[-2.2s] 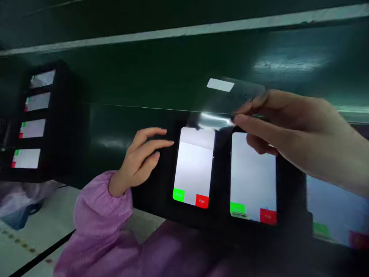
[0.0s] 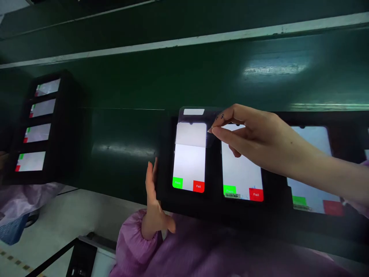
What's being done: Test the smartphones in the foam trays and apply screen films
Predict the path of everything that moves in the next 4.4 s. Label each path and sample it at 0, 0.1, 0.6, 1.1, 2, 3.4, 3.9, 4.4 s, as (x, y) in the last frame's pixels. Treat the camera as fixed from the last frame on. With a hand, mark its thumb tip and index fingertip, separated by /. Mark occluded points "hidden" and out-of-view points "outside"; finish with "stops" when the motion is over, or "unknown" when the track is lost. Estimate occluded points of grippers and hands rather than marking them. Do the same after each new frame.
transparent film with white label: (195, 127) (193, 130) (192, 136) hidden hidden hidden hidden hidden
black foam tray with four smartphones: (277, 165) (275, 167) (272, 169) (280, 175) (277, 174) stops
left hand: (172, 229)/(146, 165) (191, 224)/(145, 170) (179, 199)/(145, 177) (180, 217)/(149, 180) (232, 207)/(223, 187) (236, 175)/(226, 148) (191, 188)/(183, 158) (222, 196)/(233, 172)
right hand: (211, 129)/(216, 131) (209, 134)/(215, 134) (209, 140)/(214, 139) (208, 190)/(197, 181) outside unknown

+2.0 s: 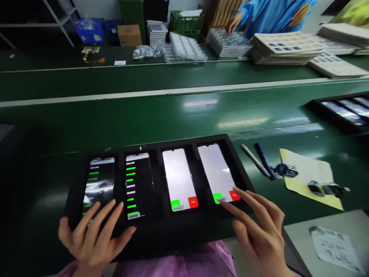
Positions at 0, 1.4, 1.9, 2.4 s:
left hand: (134, 224)/(122, 208) (135, 194)/(129, 173) (92, 219)/(81, 193) (126, 217)/(129, 192)

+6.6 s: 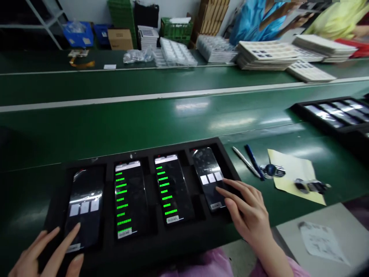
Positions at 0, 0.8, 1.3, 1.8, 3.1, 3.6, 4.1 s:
right hand: (228, 196)/(217, 189) (225, 194)/(215, 183) (186, 207)/(177, 195) (187, 215)/(180, 200) (188, 210)/(181, 201) (226, 202)/(210, 191) (233, 214)/(214, 200)

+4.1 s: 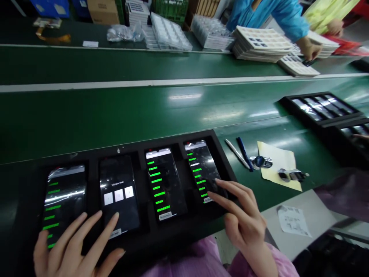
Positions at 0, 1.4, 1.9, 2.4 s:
left hand: (113, 237)/(114, 218) (39, 273)/(24, 247) outside/(31, 243) outside/(43, 157)
right hand: (228, 209)/(209, 196) (116, 238)/(115, 217) unknown

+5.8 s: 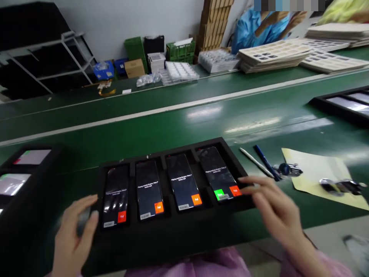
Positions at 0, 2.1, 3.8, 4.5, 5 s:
left hand: (96, 210)/(96, 198) (106, 183)/(109, 177) (110, 186)/(110, 176) (112, 187)/(112, 180) (109, 192)/(112, 183)
right hand: (248, 186)/(239, 188) (212, 161)/(210, 154) unknown

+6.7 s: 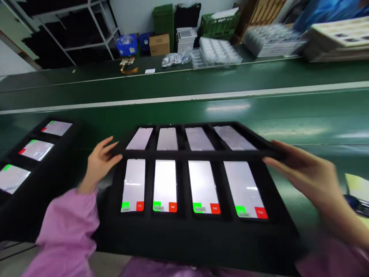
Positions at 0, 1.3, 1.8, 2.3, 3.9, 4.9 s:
transparent film with white label: hidden (282, 247) (256, 199) (240, 167) (195, 209) (197, 155)
black foam tray with four smartphones: (182, 140) (228, 118) stops
left hand: (125, 158)/(115, 142) (271, 242)/(271, 252) (226, 183)/(236, 192) (184, 167)/(177, 162) (168, 195)/(179, 200) (150, 156)/(149, 157)

